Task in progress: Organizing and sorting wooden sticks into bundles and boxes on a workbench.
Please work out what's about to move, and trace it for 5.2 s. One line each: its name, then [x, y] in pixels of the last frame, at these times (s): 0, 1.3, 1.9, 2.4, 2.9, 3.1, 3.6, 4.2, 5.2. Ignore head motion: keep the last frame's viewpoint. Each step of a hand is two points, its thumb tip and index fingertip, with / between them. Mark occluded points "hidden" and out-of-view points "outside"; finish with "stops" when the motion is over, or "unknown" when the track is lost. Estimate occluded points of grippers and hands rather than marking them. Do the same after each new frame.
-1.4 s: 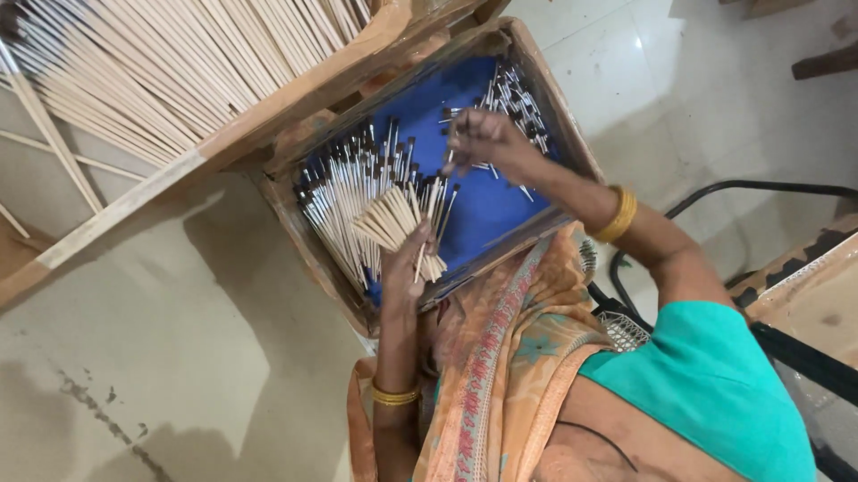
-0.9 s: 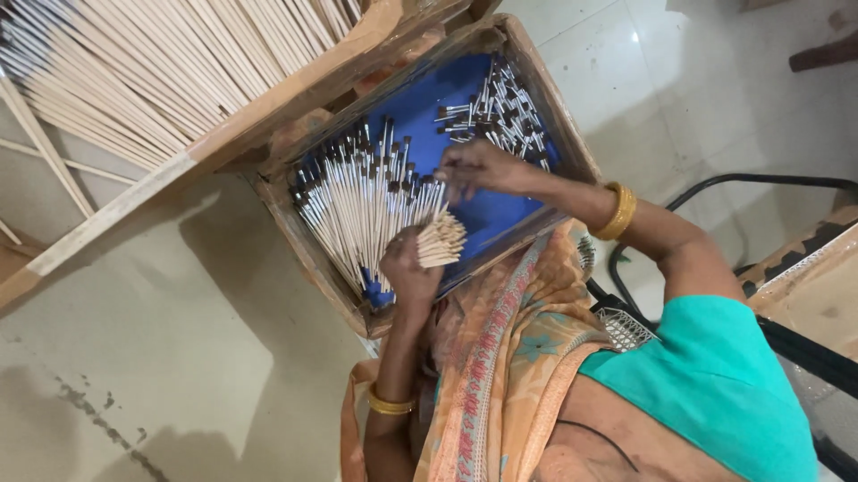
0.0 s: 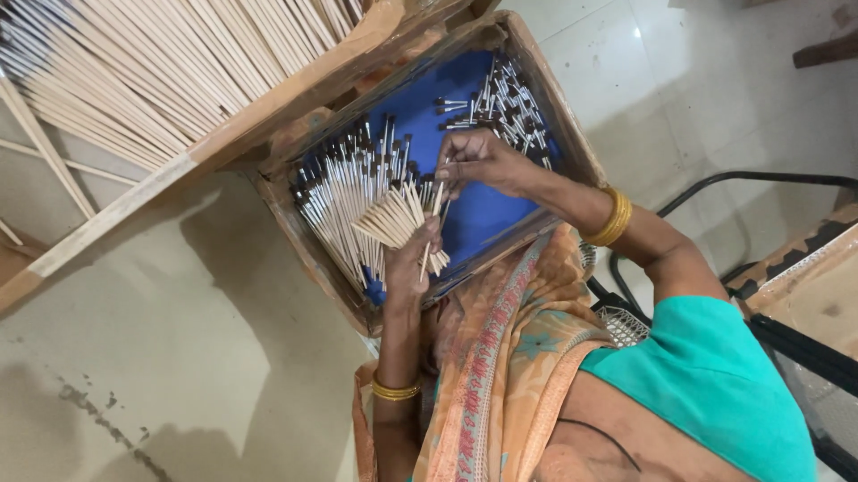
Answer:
bundle of wooden sticks: [401, 228] [435, 239] [385, 240] [394, 240] [412, 242] [399, 239] [398, 230] [422, 245] [400, 235]
brush head with metal ferrule: hidden hidden [435, 151] [442, 171] hidden hidden hidden hidden hidden
left hand: [435, 224]/[433, 215] [438, 224]/[430, 214] [411, 234]/[404, 220] [424, 230]/[422, 221] [432, 243]/[408, 233] [424, 240]/[419, 235] [424, 227]/[425, 216] [422, 241]/[418, 234] [432, 231]/[431, 221]
right hand: [445, 168]/[443, 169] [448, 166]/[446, 167] [432, 136]/[433, 136] [444, 156]/[445, 157] [499, 74]/[487, 64] [484, 75]/[477, 66] [452, 147]/[451, 149] [449, 156]/[441, 159] [444, 177]/[442, 179]

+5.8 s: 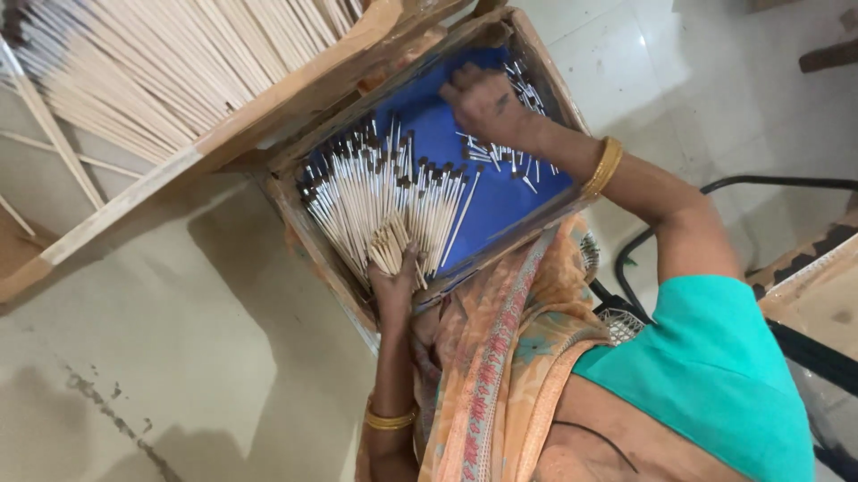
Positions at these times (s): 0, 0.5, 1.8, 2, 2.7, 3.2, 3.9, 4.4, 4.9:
bundle of wooden sticks: [390, 248] [402, 223] [394, 233] [404, 225] [470, 214] [402, 226] [432, 246] [401, 236] [408, 233]
left hand: [413, 242]/[399, 238] [429, 214]/[433, 216] [423, 224]/[418, 212] [427, 215]/[429, 204] [458, 234]/[456, 206] [428, 226]/[423, 212] [430, 245]/[427, 233] [425, 228]/[417, 216] [441, 225]/[434, 217]
right hand: [461, 106]/[451, 93] [453, 128]/[451, 129] [441, 144]/[438, 143] [449, 148]/[448, 150] [478, 113]/[476, 94] [447, 138]/[447, 136] [455, 175]/[457, 177] [465, 120]/[462, 110] [459, 161]/[460, 162]

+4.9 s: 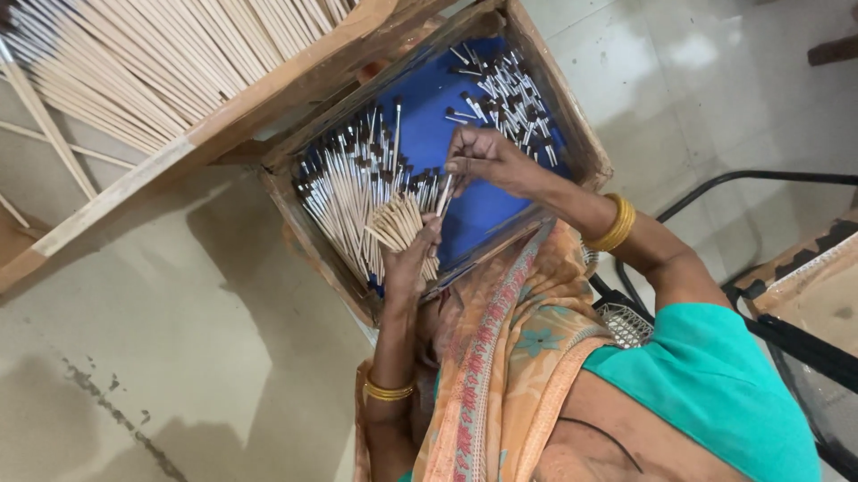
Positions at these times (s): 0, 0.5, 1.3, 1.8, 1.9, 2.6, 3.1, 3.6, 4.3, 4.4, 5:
bundle of wooden sticks: [402, 230] [401, 257] [402, 222] [395, 246] [392, 236] [429, 229] [389, 228] [432, 224] [385, 226] [390, 224] [415, 235]
brush head with metal ferrule: hidden hidden hidden [431, 118] [433, 118] [441, 171] hidden hidden hidden hidden hidden
brush head with metal ferrule: hidden hidden hidden hidden hidden hidden hidden hidden [428, 133] [432, 156] hidden
left hand: [436, 223]/[429, 215] [423, 252]/[399, 250] [434, 222]/[436, 213] [418, 239]/[413, 238] [415, 232]/[402, 224] [428, 227]/[424, 214] [421, 223]/[416, 206] [439, 215]/[435, 206] [416, 223]/[415, 213] [417, 221]/[420, 206] [424, 235]/[416, 225]
right hand: [453, 159]/[454, 160] [468, 136]/[451, 120] [454, 165]/[453, 168] [457, 131]/[448, 112] [449, 142]/[445, 118] [442, 149]/[448, 148] [446, 109]/[446, 105] [444, 156]/[449, 157] [431, 122]/[434, 119] [432, 140]/[431, 144] [456, 91]/[477, 85]

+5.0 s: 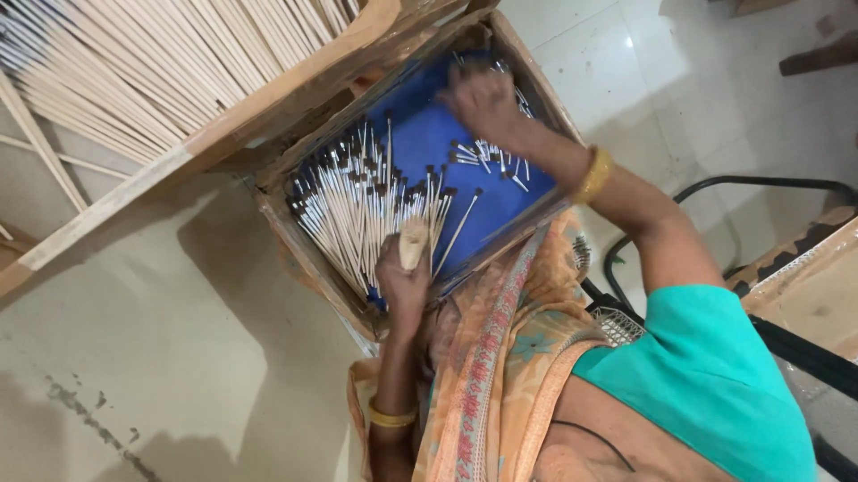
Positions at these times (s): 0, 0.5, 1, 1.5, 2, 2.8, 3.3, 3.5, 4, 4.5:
bundle of wooden sticks: [413, 242] [390, 232] [404, 226] [389, 250] [390, 234] [394, 235] [387, 233] [391, 231] [399, 233] [381, 253]
left hand: [422, 242]/[414, 232] [420, 228]/[413, 212] [436, 224]/[435, 216] [410, 251]/[408, 242] [417, 233]/[424, 217] [415, 237]/[414, 231] [417, 228]/[416, 211] [416, 228]/[422, 213] [427, 232]/[430, 218] [399, 257]/[397, 243]
right hand: [453, 100]/[474, 94] [450, 117]/[454, 110] [446, 169]/[448, 176] [434, 94]/[445, 103] [442, 156]/[440, 162] [472, 117]/[453, 104] [449, 123]/[446, 122] [435, 149]/[432, 155] [445, 171]/[444, 176] [430, 138]/[406, 99]

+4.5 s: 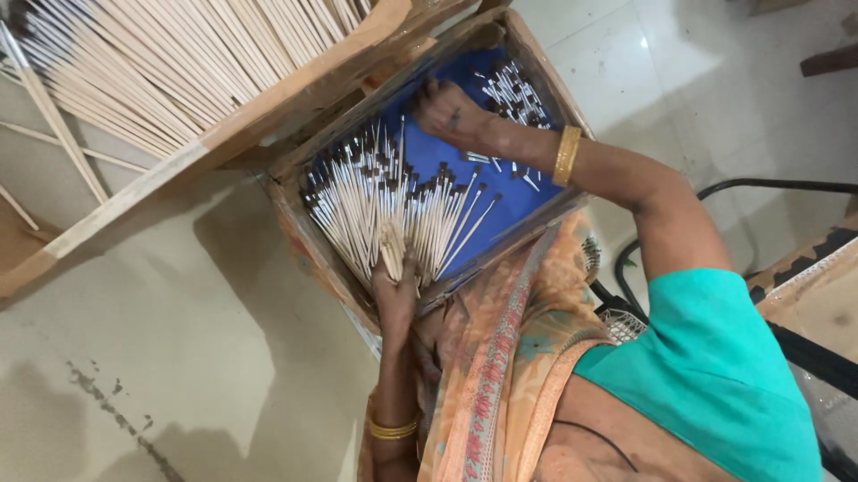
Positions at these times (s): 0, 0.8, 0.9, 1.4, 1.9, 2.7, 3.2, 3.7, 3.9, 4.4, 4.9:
bundle of wooden sticks: [393, 252] [437, 242] [433, 244] [394, 241] [408, 231] [413, 249] [401, 231] [439, 246] [410, 245] [404, 229] [433, 239]
left hand: [411, 255]/[409, 242] [438, 238]/[429, 219] [430, 243]/[423, 225] [418, 240]/[406, 224] [436, 231]/[445, 220] [429, 250]/[426, 238] [428, 229]/[439, 221] [433, 243]/[429, 230] [414, 252]/[412, 238] [429, 227]/[438, 209] [425, 244]/[419, 226]
right hand: [443, 139]/[421, 100] [445, 176]/[447, 176] [458, 181]/[458, 172] [476, 125]/[465, 115] [460, 161]/[459, 162] [473, 141]/[476, 118] [454, 154]/[451, 156] [451, 177]/[451, 177] [471, 139]/[458, 123] [453, 152]/[452, 155] [439, 178]/[429, 180]

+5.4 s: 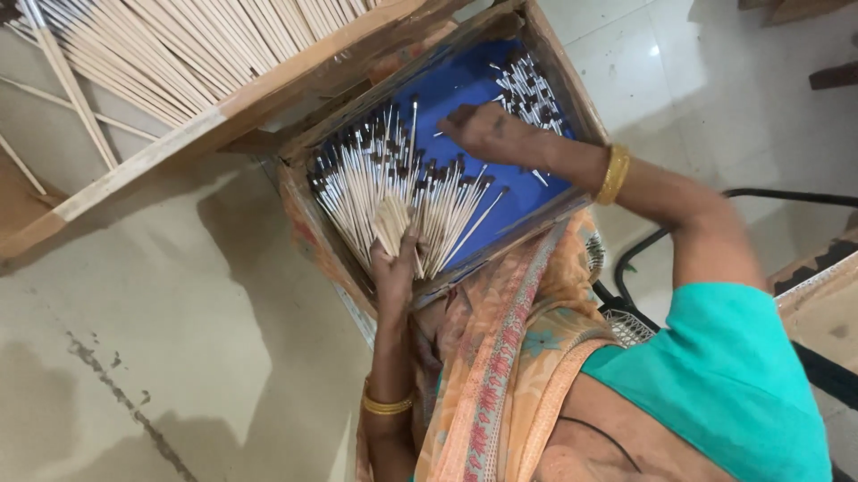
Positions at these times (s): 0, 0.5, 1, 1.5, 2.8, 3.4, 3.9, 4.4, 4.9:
bundle of wooden sticks: [391, 228] [410, 221] [414, 225] [418, 230] [421, 224] [415, 232] [420, 217] [442, 233] [405, 231]
brush head with metal ferrule: [440, 133] [462, 167] [467, 173] [472, 180] hidden hidden hidden hidden hidden
left hand: [413, 231]/[405, 215] [440, 224]/[445, 211] [443, 226]/[446, 216] [444, 232]/[451, 222] [452, 220]/[445, 209] [424, 243]/[426, 230] [448, 220]/[453, 205] [452, 229]/[450, 224] [427, 233]/[422, 224]
right hand: [466, 138]/[458, 132] [464, 158]/[463, 160] [473, 163]/[471, 165] [474, 175]/[470, 176] [473, 160]/[471, 163] [498, 92]/[491, 69] [474, 142]/[472, 143] [472, 174]/[472, 177] [478, 136]/[471, 129]

